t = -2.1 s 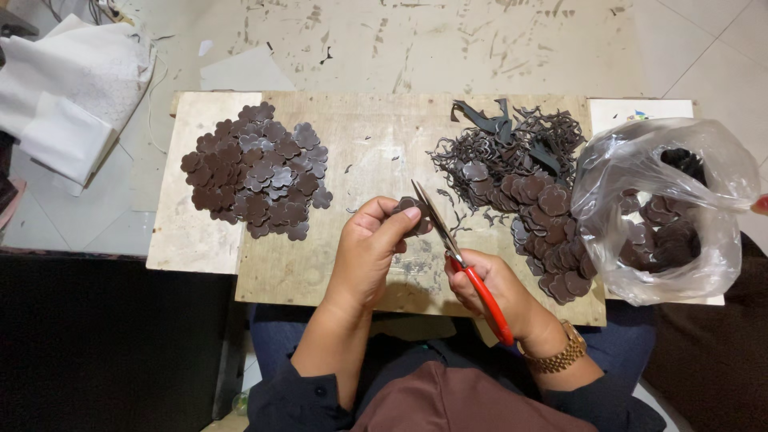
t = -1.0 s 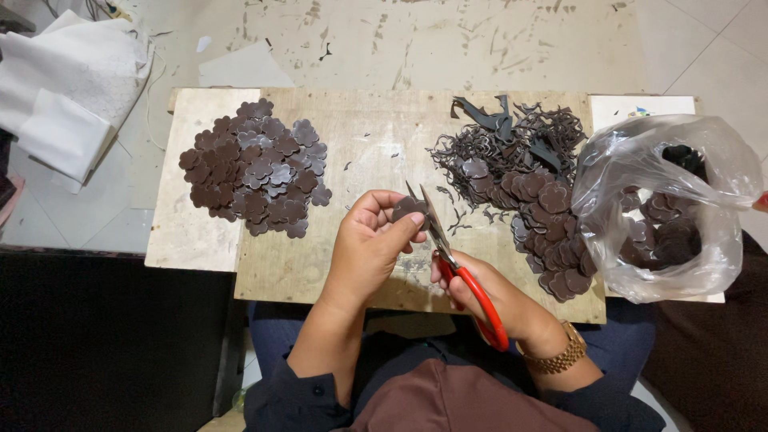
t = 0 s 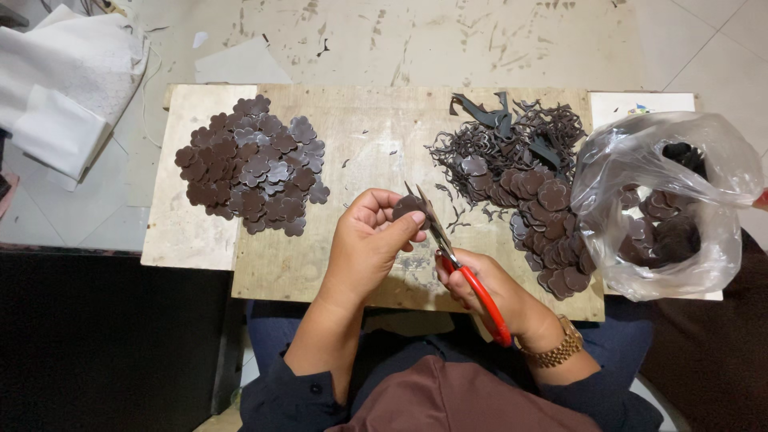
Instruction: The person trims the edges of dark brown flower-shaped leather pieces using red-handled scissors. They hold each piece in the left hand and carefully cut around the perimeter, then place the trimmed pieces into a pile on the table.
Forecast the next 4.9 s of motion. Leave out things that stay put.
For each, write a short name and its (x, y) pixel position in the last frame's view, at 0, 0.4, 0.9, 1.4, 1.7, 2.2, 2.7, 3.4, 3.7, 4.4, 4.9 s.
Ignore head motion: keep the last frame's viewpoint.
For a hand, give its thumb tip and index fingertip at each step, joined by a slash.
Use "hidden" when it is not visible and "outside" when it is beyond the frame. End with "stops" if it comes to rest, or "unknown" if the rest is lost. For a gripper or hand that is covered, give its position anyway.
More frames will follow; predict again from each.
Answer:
red-handled scissors: (454, 262) (449, 264) (448, 267) (448, 268) (448, 270) (446, 270) (449, 269) (442, 272) (435, 273) (441, 275) (446, 276)
brown leather flower piece: (410, 212) (411, 219) (409, 222) (410, 225) (408, 226) (406, 223) (405, 224) (404, 224) (397, 224) (402, 228) (406, 230)
left hand: (417, 215)/(408, 206) (416, 224)/(408, 215) (413, 225)/(406, 217) (412, 228)/(405, 220) (410, 230)/(402, 222) (409, 226)/(400, 220) (409, 226)/(400, 220) (406, 228)/(398, 221) (399, 226)/(391, 220) (402, 234)/(393, 222) (404, 235)/(390, 222)
right hand: (451, 275)/(446, 285) (457, 292)/(432, 286) (449, 284)/(439, 290) (459, 297)/(438, 292) (449, 291)/(440, 294) (461, 299)/(432, 295) (452, 291)/(448, 296) (451, 297)/(428, 294) (443, 294)/(425, 295) (444, 295)/(433, 294) (447, 294)/(443, 300)

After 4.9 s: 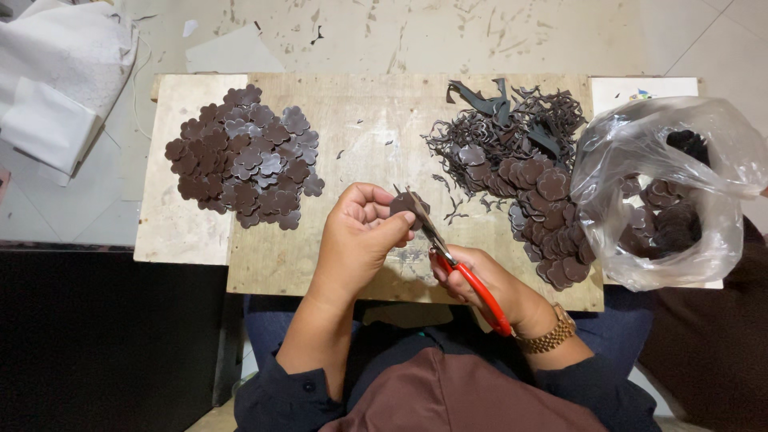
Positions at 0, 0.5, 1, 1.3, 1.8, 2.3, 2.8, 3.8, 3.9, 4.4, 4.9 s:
brown leather flower piece: (408, 210) (409, 212) (400, 213) (406, 216) (414, 217) (420, 210) (417, 210) (404, 209) (401, 208) (391, 208) (392, 212)
left hand: (406, 215)/(391, 201) (409, 218)/(396, 204) (399, 215)/(391, 211) (406, 215)/(404, 213) (412, 216)/(412, 216) (424, 213)/(420, 220) (415, 211)/(418, 210) (400, 202)/(405, 204) (397, 202)/(402, 203) (392, 204)/(394, 205) (403, 217)/(398, 213)
right hand: (451, 277)/(446, 284) (447, 283)/(436, 281) (438, 281)/(428, 281) (458, 274)/(423, 283) (447, 266)/(424, 277) (440, 260)/(428, 271) (442, 260)/(435, 274) (438, 264)/(439, 279) (436, 264)/(439, 279) (427, 269)/(435, 283) (439, 271)/(436, 287)

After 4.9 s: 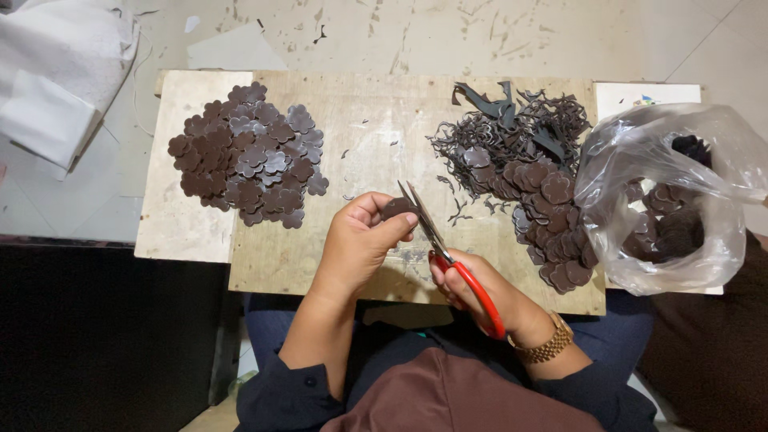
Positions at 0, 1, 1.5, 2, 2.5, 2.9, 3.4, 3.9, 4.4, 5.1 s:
brown leather flower piece: (400, 212) (403, 211) (408, 215) (408, 214) (405, 211) (408, 213) (408, 213) (407, 211) (410, 214) (416, 220)

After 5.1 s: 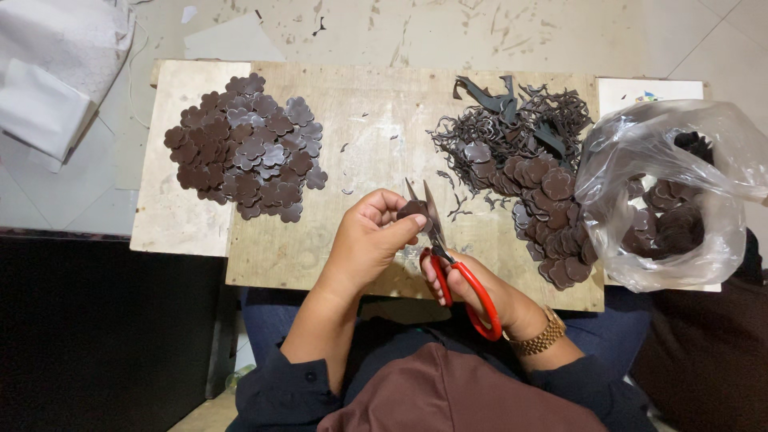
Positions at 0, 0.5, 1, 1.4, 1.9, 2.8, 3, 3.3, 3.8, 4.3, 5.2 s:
brown leather flower piece: (414, 216) (417, 218) (415, 219) (419, 225) (416, 221) (419, 214) (416, 215) (411, 215) (402, 215) (398, 214) (403, 209)
left hand: (419, 220)/(413, 213) (419, 217)/(419, 213) (415, 215)/(415, 213) (416, 217)/(413, 215) (412, 212)/(406, 210) (412, 211)/(406, 210) (409, 208)/(404, 208) (403, 207)/(400, 207) (397, 205)/(394, 206) (394, 205)/(392, 202) (406, 214)/(396, 193)
right hand: (451, 272)/(433, 284) (458, 274)/(427, 283) (453, 267)/(433, 284) (457, 273)/(423, 284) (450, 266)/(429, 282) (439, 261)/(433, 277) (438, 262)/(434, 279) (436, 263)/(434, 280) (434, 264)/(436, 284) (440, 255)/(439, 281) (444, 277)/(422, 282)

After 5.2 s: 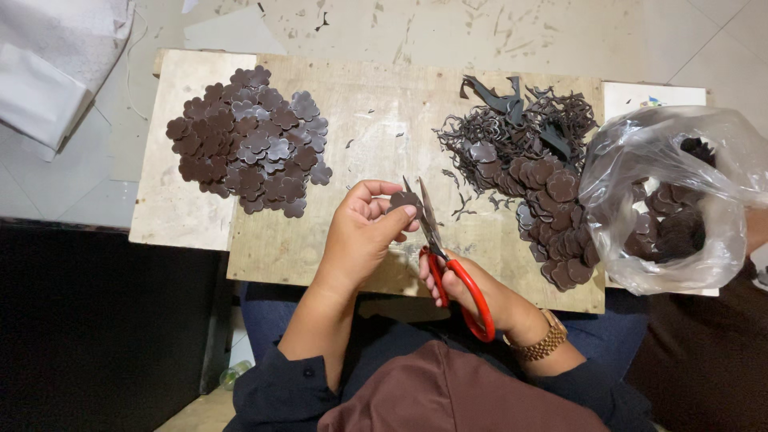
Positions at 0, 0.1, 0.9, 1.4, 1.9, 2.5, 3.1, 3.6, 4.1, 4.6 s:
left hand: (410, 212)/(400, 191) (409, 212)/(399, 191) (409, 215)/(397, 195) (407, 216)/(393, 193) (408, 218)/(392, 193) (409, 219)/(396, 197) (413, 217)/(402, 201) (417, 219)/(410, 215) (411, 212)/(406, 206) (412, 214)/(407, 209)
right hand: (447, 275)/(424, 281) (449, 276)/(424, 281) (446, 270)/(441, 287) (448, 273)/(438, 287) (451, 272)/(442, 288) (448, 277)/(432, 288) (450, 272)/(437, 286) (448, 275)/(426, 283) stops

